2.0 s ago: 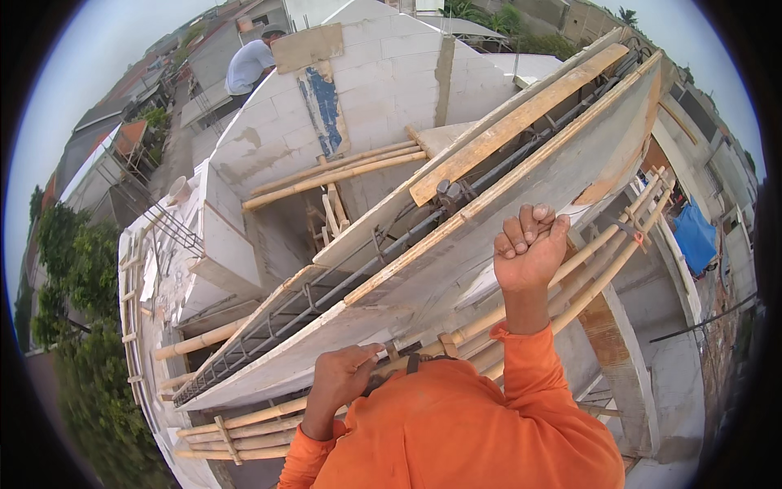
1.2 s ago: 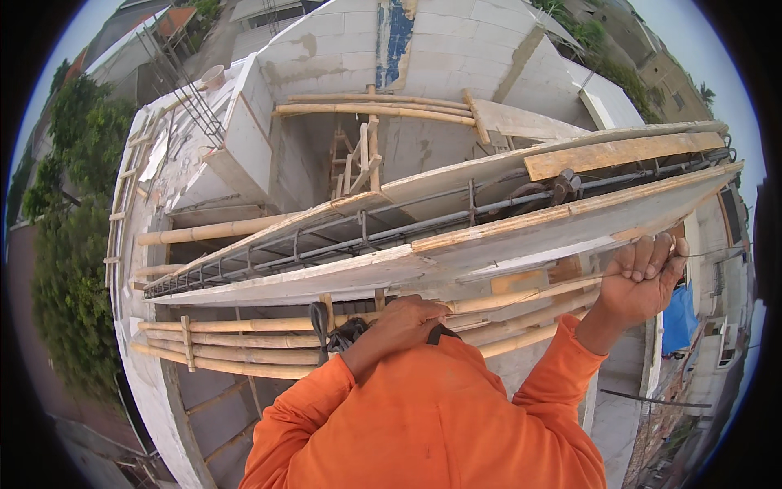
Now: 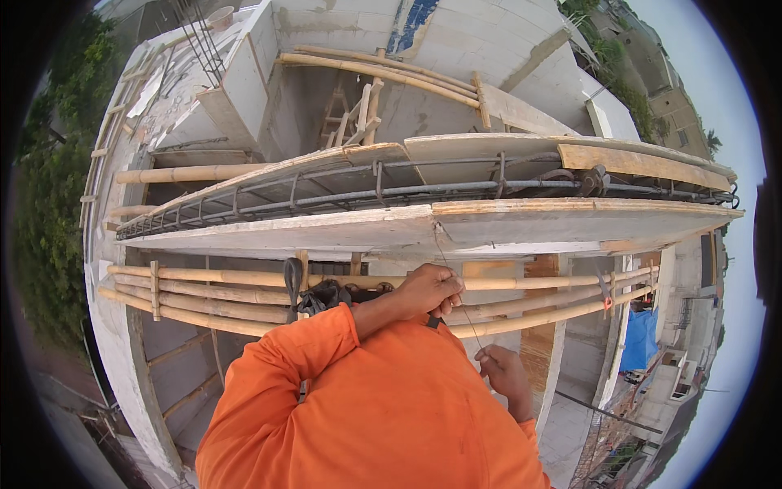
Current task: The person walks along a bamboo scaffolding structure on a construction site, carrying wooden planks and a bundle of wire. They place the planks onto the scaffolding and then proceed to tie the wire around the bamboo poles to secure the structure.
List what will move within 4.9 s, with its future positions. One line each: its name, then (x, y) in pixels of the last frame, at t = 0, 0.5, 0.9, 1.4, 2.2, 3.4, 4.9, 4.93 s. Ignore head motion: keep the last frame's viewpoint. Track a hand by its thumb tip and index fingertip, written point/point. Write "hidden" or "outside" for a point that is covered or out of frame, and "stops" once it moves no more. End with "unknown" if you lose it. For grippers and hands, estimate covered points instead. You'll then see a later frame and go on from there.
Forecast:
thin metal tie wire: (469, 320) (484, 322) (484, 325) (468, 311) (463, 282) (455, 264) (435, 256) (435, 256)
left hand: (460, 282)/(460, 295) (470, 273)/(471, 291) (473, 266)/(472, 285) (459, 255)/(461, 267) (454, 244)/(455, 253) (427, 247)/(424, 189) (436, 239)/(417, 197) (436, 240)/(417, 198)
right hand: (482, 358)/(479, 361) (499, 367)/(494, 370) (490, 371)/(487, 372) (473, 360)/(474, 364) (470, 321)/(469, 320) (477, 312)/(475, 308) (443, 274)/(444, 272) (442, 272)/(443, 270)

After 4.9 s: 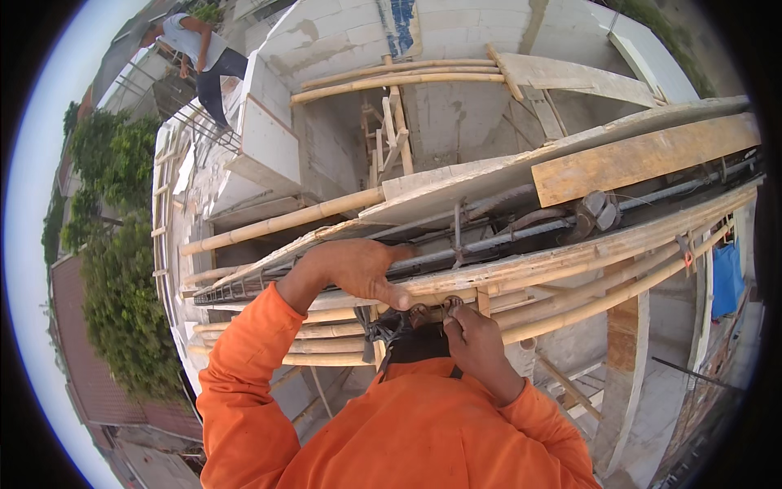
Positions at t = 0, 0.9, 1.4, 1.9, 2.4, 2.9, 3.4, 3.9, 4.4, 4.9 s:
thin metal tie wire: (442, 306) (434, 303) (440, 304) (367, 183) (382, 189) (344, 165) (299, 194) (301, 241) (433, 182) (429, 224)
short tan wooden plank: (648, 155) (648, 155) (648, 155) (648, 155) (648, 155) (648, 155) (648, 155) (648, 155) (648, 155) (721, 113)
left hand: (409, 315)/(409, 252) (410, 313)/(394, 242) (411, 311)/(400, 236) (371, 194)/(381, 186) (370, 170)/(371, 169) (285, 108)/(286, 108) (260, 156)/(263, 150) (264, 242)/(259, 228) (511, 193)/(500, 164) (629, 128)/(612, 113)
right hand: (452, 321)/(454, 319) (440, 306)/(443, 310) (446, 316)/(449, 318) (438, 296)/(437, 301) (447, 325)/(448, 326) (447, 303)/(444, 308) (443, 295)/(437, 300) (441, 292)/(435, 296) (426, 291)/(421, 295) (419, 295)/(417, 298)

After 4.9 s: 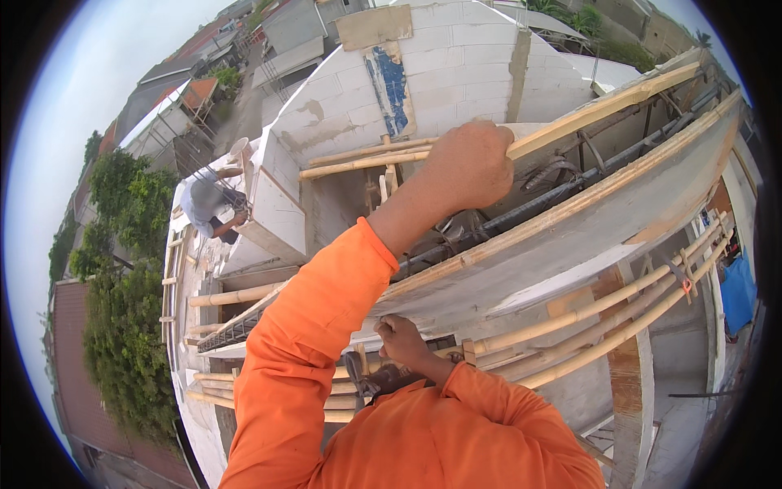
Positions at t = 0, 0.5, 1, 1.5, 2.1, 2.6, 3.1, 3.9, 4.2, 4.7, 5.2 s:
thin metal tie wire: (379, 266) (382, 295) (385, 318) (390, 318) (390, 320) (385, 318) (348, 263) (330, 322) (381, 329) (375, 338) (378, 330)
short tan wooden plank: (593, 112) (367, 83) (386, 234) (357, 257) (363, 251) (368, 247) hidden hidden hidden hidden hidden
left hand: (502, 164)/(493, 158) (306, 213)/(310, 201) (330, 249)/(332, 262) (348, 258)/(352, 268) (366, 254)/(366, 261) (355, 251)/(355, 258) (341, 251)/(347, 255) (334, 287)/(327, 278) (323, 322)/(342, 334) (329, 327)/(360, 345) (332, 330)/(362, 348)
right hand: (381, 330)/(380, 334) (390, 324)/(386, 331) (399, 326)/(395, 330) (399, 326)/(395, 330) (398, 327)/(394, 331) (398, 327)/(393, 329) (402, 335)/(396, 333) (397, 334)/(392, 337) (398, 345)/(397, 353) (395, 345)/(398, 354) (394, 340)/(401, 346)

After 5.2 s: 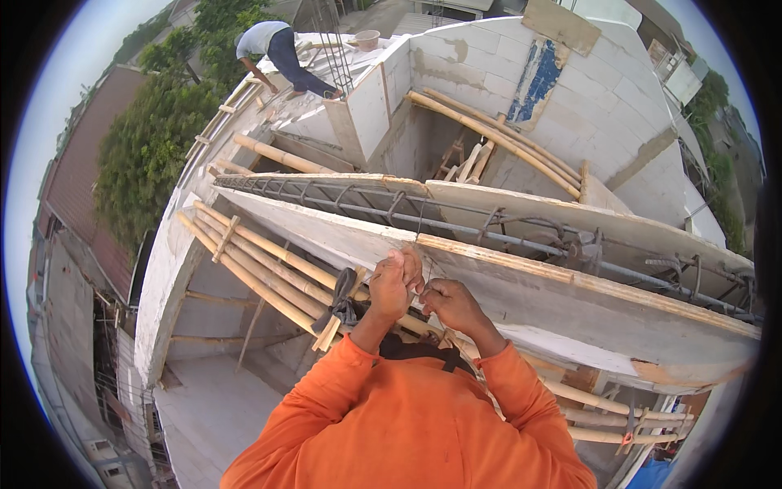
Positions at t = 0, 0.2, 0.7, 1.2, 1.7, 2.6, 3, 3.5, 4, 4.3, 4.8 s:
thin metal tie wire: (424, 275) (426, 265) (425, 263) (430, 263) (439, 280) (418, 245) (425, 254) (423, 263) (468, 286) (463, 289) (390, 219)
left hand: (389, 248)/(401, 282) (392, 248)/(405, 282) (389, 246)/(404, 282) (387, 255)/(411, 286) (426, 285)/(432, 269) (392, 266)/(418, 286) (405, 261)/(424, 281) (409, 273)/(427, 285) (419, 273)/(438, 262) (417, 278)/(434, 283) (383, 119)/(396, 152)
right hand: (428, 293)/(427, 302) (436, 291)/(439, 295) (440, 291)/(444, 295) (444, 298)/(442, 298) (459, 318)/(442, 301) (441, 242)/(442, 236) (441, 264)/(442, 259) (439, 267)/(441, 260) (470, 254)/(441, 241) (462, 178)/(465, 179) (460, 180)/(473, 185)

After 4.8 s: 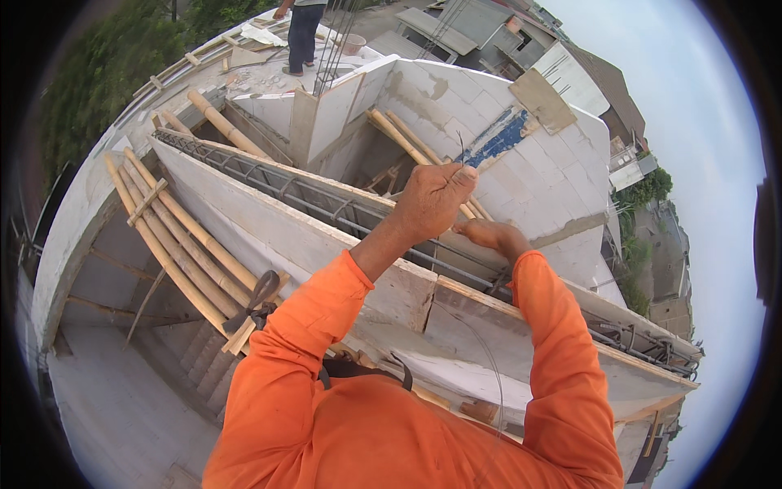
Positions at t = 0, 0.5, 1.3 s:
thin metal tie wire: (440, 263) (442, 242) (450, 261)
left hand: (474, 172)/(460, 201) (484, 91)/(479, 108) (461, 142)/(448, 190)

